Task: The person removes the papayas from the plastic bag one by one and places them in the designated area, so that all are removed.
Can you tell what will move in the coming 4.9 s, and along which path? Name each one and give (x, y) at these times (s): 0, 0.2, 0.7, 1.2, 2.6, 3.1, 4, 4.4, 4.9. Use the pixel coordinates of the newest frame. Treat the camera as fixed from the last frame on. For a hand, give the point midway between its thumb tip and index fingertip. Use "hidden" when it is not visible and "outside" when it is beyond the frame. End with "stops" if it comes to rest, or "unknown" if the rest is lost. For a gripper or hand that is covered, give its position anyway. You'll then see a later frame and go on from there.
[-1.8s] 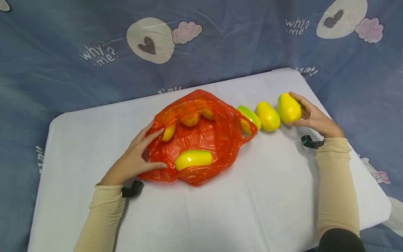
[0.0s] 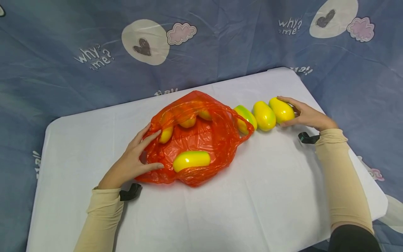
right hand: (272, 111) (272, 111) (272, 110) (277, 100) (183, 130) (175, 121) (171, 121) stops

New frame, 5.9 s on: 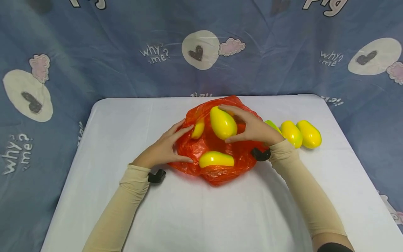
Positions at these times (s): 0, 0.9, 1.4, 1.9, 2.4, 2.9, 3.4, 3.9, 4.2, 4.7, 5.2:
yellow papaya: (223, 123) (245, 123) (257, 120) (267, 117) (271, 115) (293, 114) (317, 115) (332, 122) (337, 123) (338, 127) (328, 129)
right hand: (216, 124) (239, 125) (251, 120) (261, 118) (262, 114) (285, 113) (310, 115) (326, 122) (331, 124) (332, 126) (322, 128)

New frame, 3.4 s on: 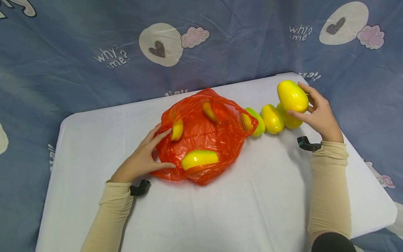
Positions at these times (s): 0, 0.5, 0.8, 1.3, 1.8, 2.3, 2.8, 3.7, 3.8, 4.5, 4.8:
yellow papaya: (292, 97) (309, 101) (314, 102) (316, 105) (308, 109) stops
right hand: (286, 98) (303, 102) (308, 103) (310, 105) (301, 108) (301, 109) (300, 109) (300, 109) (300, 109) (301, 108) (303, 108)

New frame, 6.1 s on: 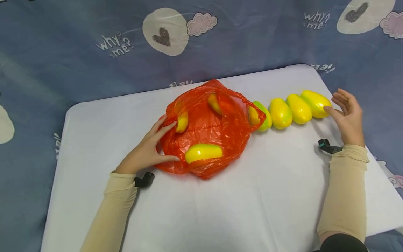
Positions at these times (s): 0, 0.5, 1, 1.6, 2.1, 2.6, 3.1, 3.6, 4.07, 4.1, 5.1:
yellow-green papaya: (181, 120) (181, 120) (181, 120) (181, 120) (181, 120) (181, 120) (181, 120) (180, 117) (180, 118) (181, 118) (191, 118)
right hand: (322, 99) (325, 92) (302, 88) (251, 96) (215, 106) (193, 111) (175, 113) (169, 122) (168, 124) (168, 124) (180, 118)

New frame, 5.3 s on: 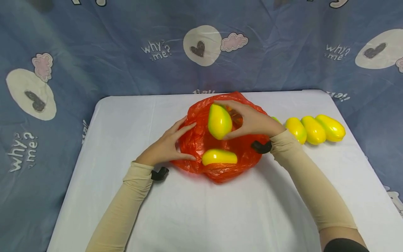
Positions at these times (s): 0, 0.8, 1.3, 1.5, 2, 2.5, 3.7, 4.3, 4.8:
yellow-green papaya: (220, 122) (253, 126) (272, 138) (278, 141) (286, 150) (287, 161) stops
right hand: (212, 120) (249, 124) (268, 137) (276, 141) (284, 150) (283, 160) stops

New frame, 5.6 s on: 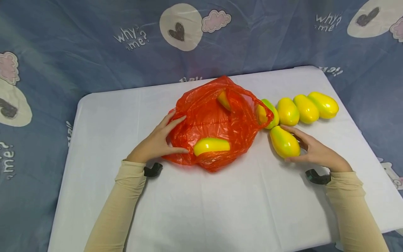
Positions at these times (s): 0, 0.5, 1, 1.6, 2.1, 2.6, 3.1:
right hand: (275, 143) (272, 143) (271, 143) (272, 142) (274, 142) (282, 138) (283, 122)

